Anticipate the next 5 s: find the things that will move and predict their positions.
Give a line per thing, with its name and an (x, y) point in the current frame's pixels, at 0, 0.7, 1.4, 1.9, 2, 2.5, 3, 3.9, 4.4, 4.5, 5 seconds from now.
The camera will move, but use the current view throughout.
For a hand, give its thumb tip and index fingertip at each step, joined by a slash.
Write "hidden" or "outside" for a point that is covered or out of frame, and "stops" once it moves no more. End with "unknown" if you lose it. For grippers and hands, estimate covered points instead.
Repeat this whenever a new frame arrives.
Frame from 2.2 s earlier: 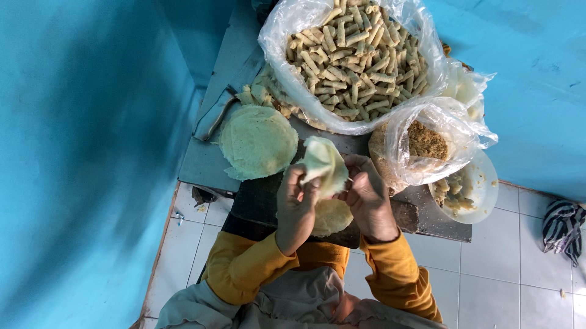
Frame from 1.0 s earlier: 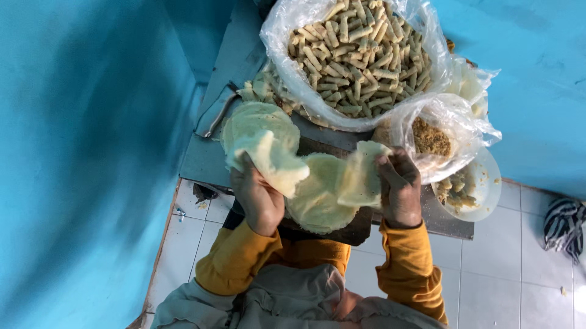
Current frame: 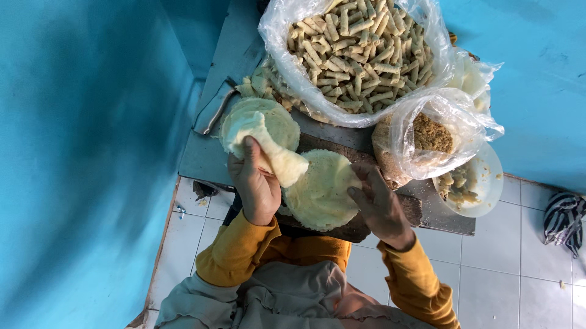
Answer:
thin bunch of pale spring roll wrappers: (267, 148) (316, 147) (317, 160) (325, 148) (324, 148) (311, 150) (316, 158) (323, 156) (318, 150) (316, 156) (323, 164)
single round spring roll wrapper: (322, 188) (327, 203) stops
left hand: (246, 144)/(250, 131) (313, 170)/(313, 147) (311, 147)/(314, 154) (329, 167)/(322, 137) (326, 167)/(320, 140) (338, 174)/(329, 164) (325, 163)/(322, 156) (323, 165)/(328, 157) (325, 167)/(322, 160) (313, 156)/(315, 156) (311, 163)/(314, 151)
right hand: (351, 190)/(352, 170) (325, 178)/(327, 166) (330, 177)/(333, 168) (341, 166)/(341, 154) (338, 170)/(340, 155) (336, 172)/(336, 159) (344, 169)/(339, 162) (332, 175)/(336, 158) (342, 166)/(343, 161) (348, 161)/(350, 154) (352, 152)/(355, 148)

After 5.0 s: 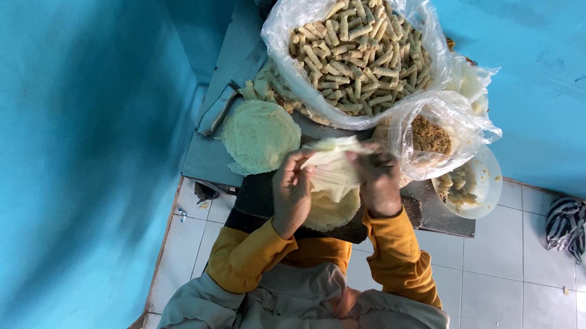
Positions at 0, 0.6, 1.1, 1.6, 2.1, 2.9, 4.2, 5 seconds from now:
thin bunch of pale spring roll wrappers: (324, 166) (301, 164) (235, 155) (317, 185) (322, 188) (322, 188) (326, 168) (322, 189)
single round spring roll wrapper: (346, 164) (362, 163) (348, 183) hidden hidden hidden (325, 204) hidden
left hand: (312, 165)/(315, 153) (283, 164)/(283, 158) (219, 152)/(223, 136) (320, 220)/(320, 194) (319, 227)/(314, 214) (322, 230)/(320, 212) (316, 185)/(315, 180) (313, 229)/(316, 206)
right hand: (353, 155)/(355, 151) (391, 150)/(390, 146) (376, 170)/(373, 161) (350, 176)/(345, 163) (357, 173)/(356, 169) (358, 184)/(364, 172) (352, 191)/(353, 185) (358, 210)/(343, 200)

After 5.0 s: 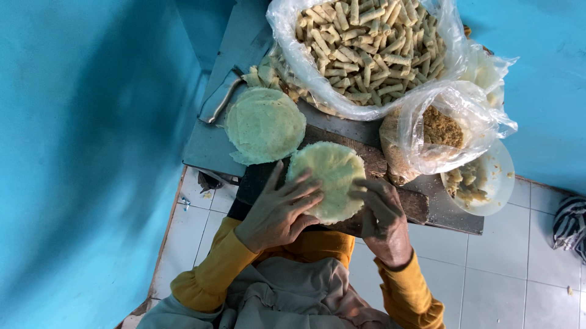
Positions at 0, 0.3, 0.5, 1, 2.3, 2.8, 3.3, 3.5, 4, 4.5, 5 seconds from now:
thin bunch of pale spring roll wrappers: (326, 181) (335, 206) (335, 206) (335, 206) (335, 206) (335, 206) (335, 206) (335, 206) (335, 206) (335, 206) hidden
thick stack of round spring roll wrappers: (265, 125) (265, 125) (265, 119) (320, 162) (329, 160) (325, 157) (324, 171) (313, 171) (241, 162) (239, 147) (244, 149)
single round spring roll wrapper: hidden hidden hidden hidden hidden hidden hidden (382, 152) (412, 129) (358, 177) (329, 179)
left hand: (316, 221)/(319, 198) (281, 158)/(275, 133) (276, 149)/(278, 129) (284, 134)/(297, 124) (317, 178)/(321, 168) (324, 182)/(326, 171) (313, 166)/(315, 155) (286, 160)/(289, 150) (201, 163)/(202, 139) (198, 143)/(203, 122) (207, 142)/(210, 120)
right hand: (362, 204)/(348, 193) (327, 200)/(320, 173) (327, 199)/(321, 172) (338, 185)/(351, 138) (342, 176)/(341, 171) (341, 176)/(345, 161) (351, 172)/(352, 159) (405, 143)/(400, 141) (430, 130)/(432, 129) (378, 150)/(379, 147) (345, 161)/(344, 155)

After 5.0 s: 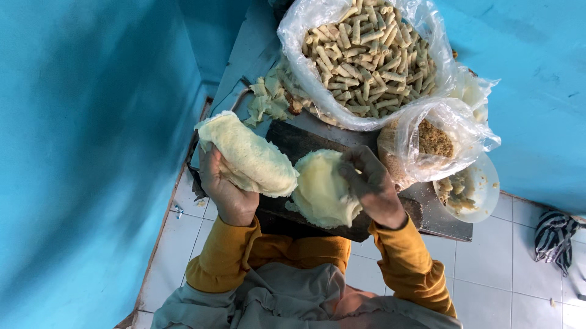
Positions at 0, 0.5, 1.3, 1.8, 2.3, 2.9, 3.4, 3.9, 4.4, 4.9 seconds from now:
thick stack of round spring roll wrappers: (247, 155) (244, 154) (274, 126) (271, 122) (272, 124) (272, 124) (272, 124) (272, 124) (272, 124) (279, 99)
left hand: (209, 148)/(213, 127) (208, 147)/(211, 127) (245, 113)/(249, 100) (281, 139)/(254, 112) (299, 185)/(291, 179) (296, 177)/(291, 173) (278, 177)/(277, 176) (236, 100)/(237, 100) (254, 98)/(255, 85) (239, 76)/(233, 68)
right hand: (342, 170)/(341, 164) (343, 166)/(344, 159) (352, 181)/(356, 164) (360, 185)/(361, 172) (350, 174)/(352, 159) (345, 165)/(348, 160) (297, 203)/(293, 170) (298, 196)/(298, 161) (284, 164)/(284, 141) (304, 98)/(303, 102)

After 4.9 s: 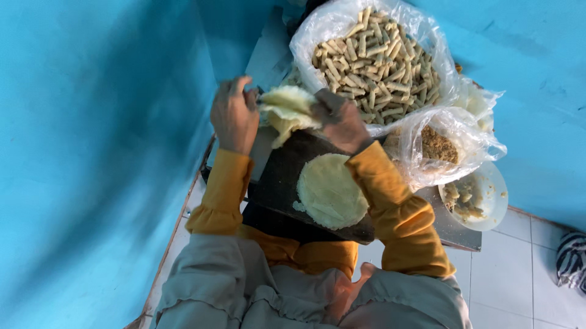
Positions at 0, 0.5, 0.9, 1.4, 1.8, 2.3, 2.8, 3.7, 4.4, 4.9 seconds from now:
thick stack of round spring roll wrappers: (289, 110) (302, 150) (331, 178) (337, 183) (340, 191) (341, 193) (340, 205) (323, 210) (242, 172) (259, 174)
single round spring roll wrapper: hidden hidden hidden hidden hidden hidden (363, 208) (367, 217) (335, 189) (336, 192)
left hand: (253, 88)/(248, 81) (256, 147)/(303, 131) (287, 172)/(328, 164) (325, 207)/(333, 182) (328, 206)/(335, 187) (332, 219)/(337, 194) (334, 216)/(339, 190) (305, 192)/(311, 204) (212, 179)/(221, 159) (231, 173)/(240, 156)
right hand: (314, 109)/(313, 113) (318, 165)/(312, 153) (324, 215)/(328, 202) (331, 215)/(331, 206) (359, 208)/(357, 201) (360, 212)/(368, 198) (382, 196)/(381, 192) (379, 198)/(374, 195) (356, 171)/(350, 163) (353, 190)/(358, 165)

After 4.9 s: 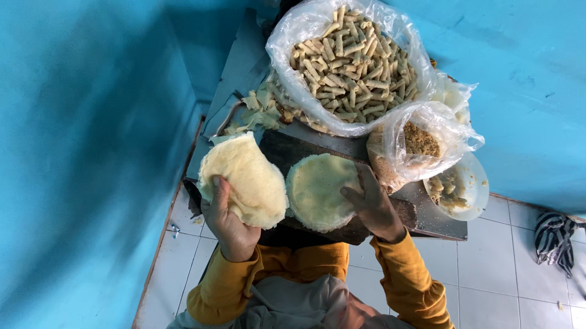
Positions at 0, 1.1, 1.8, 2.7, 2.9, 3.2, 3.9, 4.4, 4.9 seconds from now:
thick stack of round spring roll wrappers: (244, 181) (305, 178) (314, 184) (317, 187) (316, 195) (306, 194) (206, 176) (228, 177) (243, 178)
single round spring roll wrapper: (323, 192) (340, 174) (340, 174) (340, 174) (340, 174) (340, 174) (340, 174) hidden hidden
single round spring roll wrapper: hidden hidden hidden hidden (345, 196) (342, 197) (370, 194) (325, 189) (323, 190)
left hand: (215, 182)/(223, 163) (314, 208)/(312, 181) (315, 202)/(314, 179) (316, 197)/(321, 184) (308, 193)/(312, 202) (303, 192)/(310, 195) (193, 185)/(191, 165) (212, 184)/(210, 165) (230, 182)/(233, 165)
right hand: (341, 189)/(344, 164) (325, 210)/(317, 208) (343, 189)/(336, 188) (346, 196)/(338, 191) (362, 178)/(359, 186) (345, 192)/(355, 181) (392, 180)/(384, 172) (353, 182)/(351, 169) (355, 188)/(357, 173)

